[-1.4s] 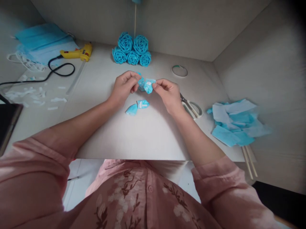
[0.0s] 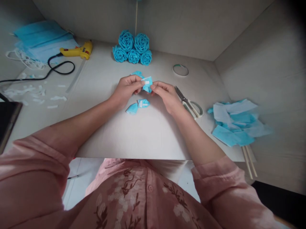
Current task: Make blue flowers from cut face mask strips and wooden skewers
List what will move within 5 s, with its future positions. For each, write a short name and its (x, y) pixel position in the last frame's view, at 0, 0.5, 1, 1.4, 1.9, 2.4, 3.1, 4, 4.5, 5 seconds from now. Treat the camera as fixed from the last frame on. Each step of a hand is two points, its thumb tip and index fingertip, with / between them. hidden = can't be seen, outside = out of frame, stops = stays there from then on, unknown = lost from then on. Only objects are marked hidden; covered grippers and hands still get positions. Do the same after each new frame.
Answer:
folded blue mask petal: (147, 85) (148, 79) (149, 79) (147, 87) (149, 78) (152, 80) (151, 82) (151, 84) (153, 79) (155, 77)
left hand: (147, 83)/(141, 88) (147, 77)/(141, 85) (141, 69)/(142, 81) (144, 81)/(142, 84) (146, 79)/(141, 83) (144, 77)/(141, 81) (146, 86)/(145, 89) (144, 87)/(144, 90) (142, 76)/(140, 80) (80, 68)/(86, 74)
right hand: (150, 84)/(150, 92) (148, 85)/(148, 87) (154, 85)/(154, 88) (152, 86)/(153, 91) (153, 80)/(152, 87) (151, 85)/(155, 91) (149, 87)/(154, 92) (149, 88)/(153, 92) (154, 84)/(157, 89) (155, 83)/(157, 88)

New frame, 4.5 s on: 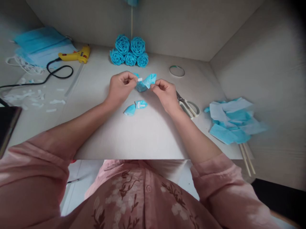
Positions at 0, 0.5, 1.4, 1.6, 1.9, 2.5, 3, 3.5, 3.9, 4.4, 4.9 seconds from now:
folded blue mask petal: (150, 80) (151, 79) (146, 82) (144, 84) (148, 89) (154, 81) (153, 82) (150, 85) (147, 88) stops
blue mask strip with attached petals: (140, 85) (140, 85) (140, 85) (140, 85) (140, 85) (140, 85) (142, 78) (140, 67) (144, 67) (145, 69) (146, 70)
left hand: (138, 78)/(136, 81) (78, 71)/(84, 77) (141, 83)/(140, 87) (140, 85)/(139, 88) (144, 87)/(142, 91) (122, 74)/(127, 74) (140, 76)/(136, 81) (138, 72)/(137, 77) (140, 71)/(140, 77) (142, 72)/(141, 78) (143, 73)/(142, 79)
right hand: (151, 85)/(154, 90) (151, 84)/(154, 89) (145, 88)/(146, 91) (153, 82)/(147, 81) (151, 82)/(152, 85) (157, 78)/(157, 82) (157, 79)/(157, 83) (155, 80)/(155, 85) (151, 82)/(151, 86) stops

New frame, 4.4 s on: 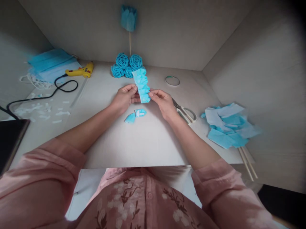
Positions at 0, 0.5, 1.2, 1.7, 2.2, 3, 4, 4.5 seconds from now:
left hand: (140, 84)/(140, 90) (141, 85)/(141, 90) (147, 94)/(143, 90) (148, 96)/(144, 90) (147, 98)/(145, 89) (146, 97)/(144, 88) stops
right hand: (148, 93)/(149, 95) (149, 92)/(150, 95) (150, 91)/(153, 90) (147, 93)/(151, 81) (147, 94)/(151, 81) (147, 96)/(148, 85) stops

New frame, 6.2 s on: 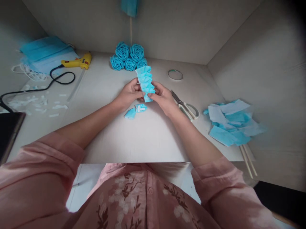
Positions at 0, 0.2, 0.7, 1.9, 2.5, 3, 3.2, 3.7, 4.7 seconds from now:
folded blue mask petal: (149, 97) (149, 97) (149, 94) (138, 96) stops
blue mask strip with attached petals: (146, 83) (146, 82) (145, 80) (139, 81) stops
folded blue mask petal: (141, 108) (141, 108) (141, 108) (141, 108) (145, 95) (146, 87) (147, 87) (148, 85) (149, 87)
small white tape backing: hidden hidden hidden (143, 108) (146, 97) (146, 89) (146, 90) (148, 88) hidden
left hand: (149, 93)/(146, 82) (148, 93)/(146, 81) (142, 80)/(142, 80) (128, 79)/(128, 74) (144, 88)/(147, 89) (142, 89)/(146, 77) (143, 89)/(146, 76) (139, 80)/(140, 78) (145, 90)/(145, 91)
right hand: (146, 92)/(145, 81) (148, 90)/(147, 80) (151, 87)/(151, 79) (147, 98)/(146, 100) (149, 95)/(149, 94) (150, 89)/(150, 93) (149, 90)/(150, 94) (152, 88)/(153, 92) (149, 91)/(150, 94)

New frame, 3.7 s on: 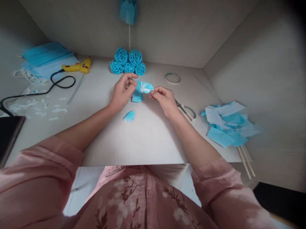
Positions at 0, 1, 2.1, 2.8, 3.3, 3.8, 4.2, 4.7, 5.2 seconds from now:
small white tape backing: (147, 91) hidden (145, 92) (145, 94) (146, 92) (146, 93) (145, 93) (134, 78) hidden
left hand: (138, 83)/(139, 81) (144, 93)/(144, 94) (144, 91)/(141, 94) (144, 91)/(139, 95) (143, 91)/(142, 93) (143, 94)/(144, 95) (142, 95)/(144, 96) (132, 77)/(130, 80) (59, 95)/(68, 93)

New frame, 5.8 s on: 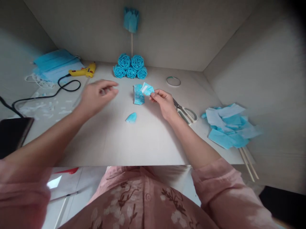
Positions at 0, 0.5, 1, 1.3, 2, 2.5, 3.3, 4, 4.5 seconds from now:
folded blue mask petal: (148, 90) (144, 96) (143, 100) (146, 96) (146, 98) (145, 99) (145, 100) (146, 98) (145, 97)
left hand: (117, 91)/(117, 88) (142, 94)/(141, 97) (143, 93)/(140, 96) (142, 94)/(141, 97) (143, 96)/(144, 97) (141, 95)/(142, 99) (143, 95)/(141, 99) stops
right hand: (150, 93)/(152, 98) (152, 93)/(146, 96) (146, 99)/(147, 101) stops

